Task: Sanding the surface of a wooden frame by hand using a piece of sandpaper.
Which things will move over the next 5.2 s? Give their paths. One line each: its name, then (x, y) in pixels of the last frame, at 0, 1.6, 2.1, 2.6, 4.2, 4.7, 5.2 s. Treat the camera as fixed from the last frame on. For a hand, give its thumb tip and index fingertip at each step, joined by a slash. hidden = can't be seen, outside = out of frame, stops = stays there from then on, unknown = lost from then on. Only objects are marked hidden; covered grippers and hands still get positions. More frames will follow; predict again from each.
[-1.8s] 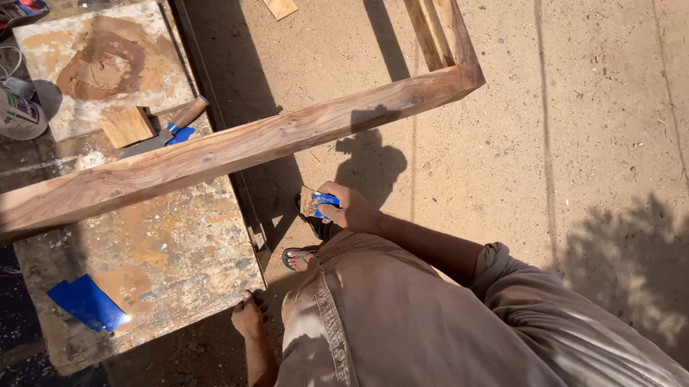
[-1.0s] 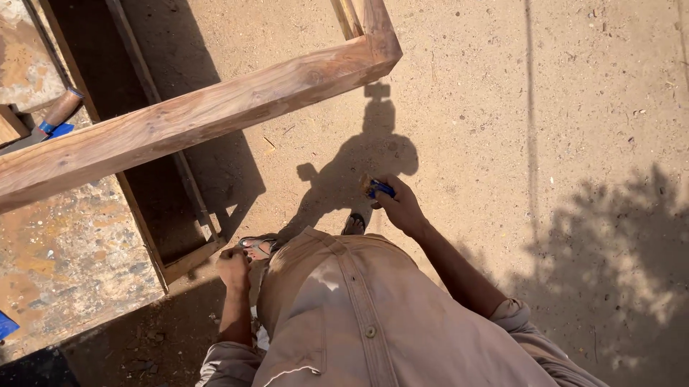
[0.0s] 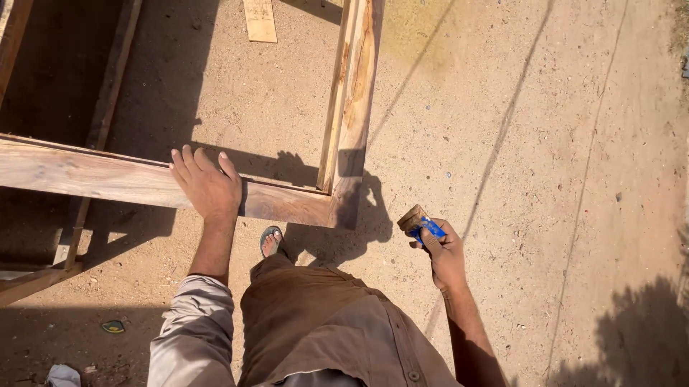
blue putty scraper with brown filler: (421, 225) hidden (338, 143) (332, 158) (330, 132) (350, 89) (427, 36)
right hand: (423, 233)/(421, 228) (333, 150)/(328, 163) (332, 126)/(334, 148) (329, 152)/(330, 164) (334, 127)/(332, 139) (357, 87)/(341, 92) (441, 38)/(418, 41)

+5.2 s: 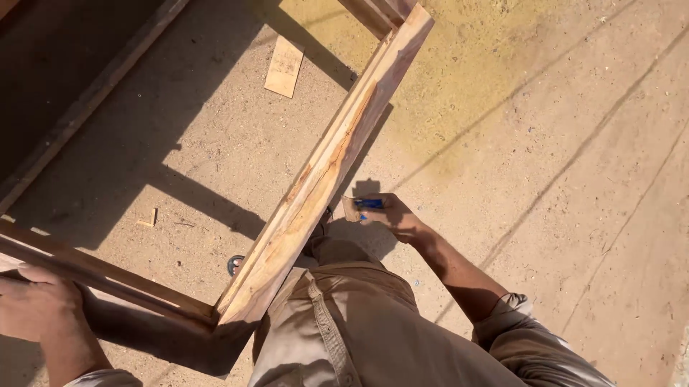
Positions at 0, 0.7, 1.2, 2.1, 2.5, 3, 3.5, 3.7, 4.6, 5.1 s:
blue putty scraper with brown filler: (364, 204) (489, 137) (556, 41) outside outside outside outside outside outside outside
left hand: (23, 262)/(7, 283) (371, 91)/(350, 87) outside outside outside outside outside outside outside outside
right hand: (373, 216)/(357, 202) (490, 138)/(483, 138) (556, 39)/(552, 35) outside outside outside outside outside outside outside

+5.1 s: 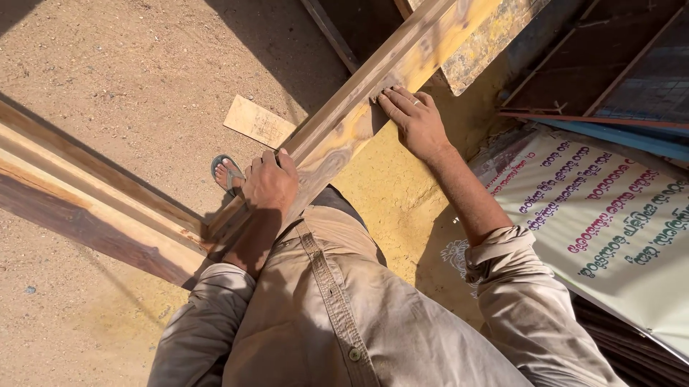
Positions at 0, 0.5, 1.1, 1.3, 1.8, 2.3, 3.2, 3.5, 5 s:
blue putty scraper with brown filler: (384, 89) (400, 104) (368, 133) (391, 110) (382, 127) (389, 93) (395, 83) (371, 111) (398, 90)
right hand: (402, 117)/(380, 96) (423, 116)/(406, 93) (388, 155)/(370, 131) (402, 135)/(392, 109) (394, 154)/(383, 125) (402, 115)/(392, 90) (411, 102)/(403, 81) (385, 132)/(378, 113) (404, 115)/(399, 91)

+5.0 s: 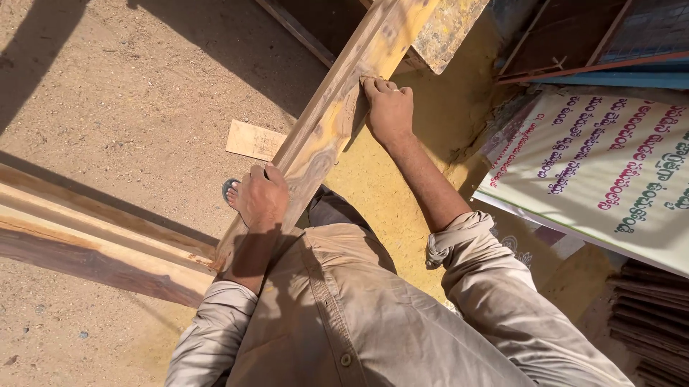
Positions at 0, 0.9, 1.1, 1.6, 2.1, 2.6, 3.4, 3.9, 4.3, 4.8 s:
blue putty scraper with brown filler: (365, 82) (374, 97) (366, 104) (345, 143) (312, 129) (310, 128) (325, 117) (306, 169) (297, 203) (283, 206)
left hand: (270, 167)/(262, 175) (265, 172)/(257, 178) (266, 171)/(256, 177) (264, 170)/(256, 177) (266, 173)/(261, 175) (260, 165)/(255, 170) (259, 171)/(259, 174) (257, 172)/(258, 175) (258, 187)/(255, 189) (157, 269)/(131, 269)
right hand: (377, 105)/(367, 82) (381, 127)/(370, 101) (379, 115)/(365, 104) (362, 160)/(346, 150) (333, 153)/(308, 138) (332, 144)/(310, 127) (339, 141)/(322, 120) (319, 184)/(303, 176) (325, 210)/(298, 201) (303, 219)/(282, 207)

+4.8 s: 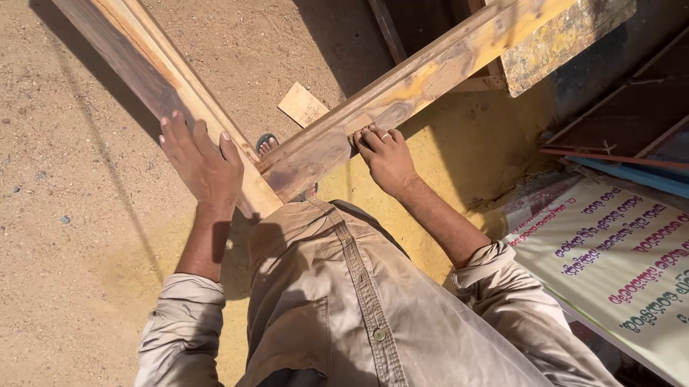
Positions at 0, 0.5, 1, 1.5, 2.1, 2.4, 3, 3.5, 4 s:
blue putty scraper with brown filler: (358, 134) (353, 127) (375, 111) (352, 150) (361, 149) (393, 132) (403, 129) (395, 116) (396, 114)
left hand: (229, 135)/(210, 122) (181, 134)/(158, 129) (179, 129)/(160, 123) (181, 129)/(165, 124) (184, 130)/(169, 130) (185, 130)/(173, 135) (179, 129)/(175, 140) stops
right hand: (370, 156)/(357, 135) (365, 146)/(351, 125) (383, 133)/(370, 115) (370, 165)/(351, 148) (377, 169)/(361, 152) (397, 154)/(391, 131) (402, 146)/(402, 130) (386, 135)/(390, 125) (386, 131)/(389, 126)

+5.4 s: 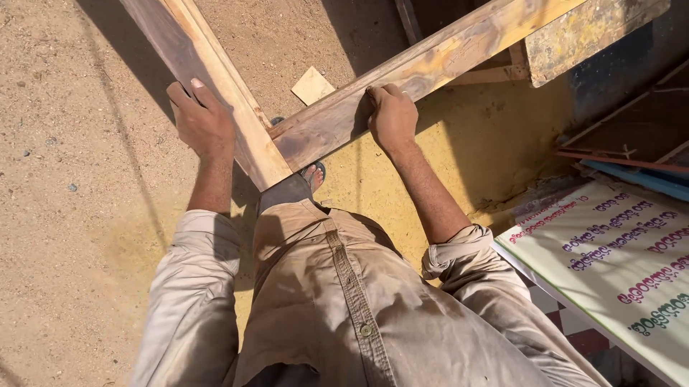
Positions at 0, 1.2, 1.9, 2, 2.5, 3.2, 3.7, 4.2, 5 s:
blue putty scraper with brown filler: (370, 95) (329, 135) (369, 172) (407, 175) (507, 210) (626, 219) outside outside outside
left hand: (195, 81)/(181, 85) (199, 83)/(188, 85) (214, 85)/(203, 93) (215, 86)/(202, 94) (247, 99)/(215, 86) (580, 59)/(557, 66) outside outside outside
right hand: (377, 104)/(371, 92) (343, 151)/(330, 133) (370, 182)/(367, 171) (407, 185)/(406, 175) (511, 212)/(502, 204) (640, 234)/(632, 210) outside outside outside

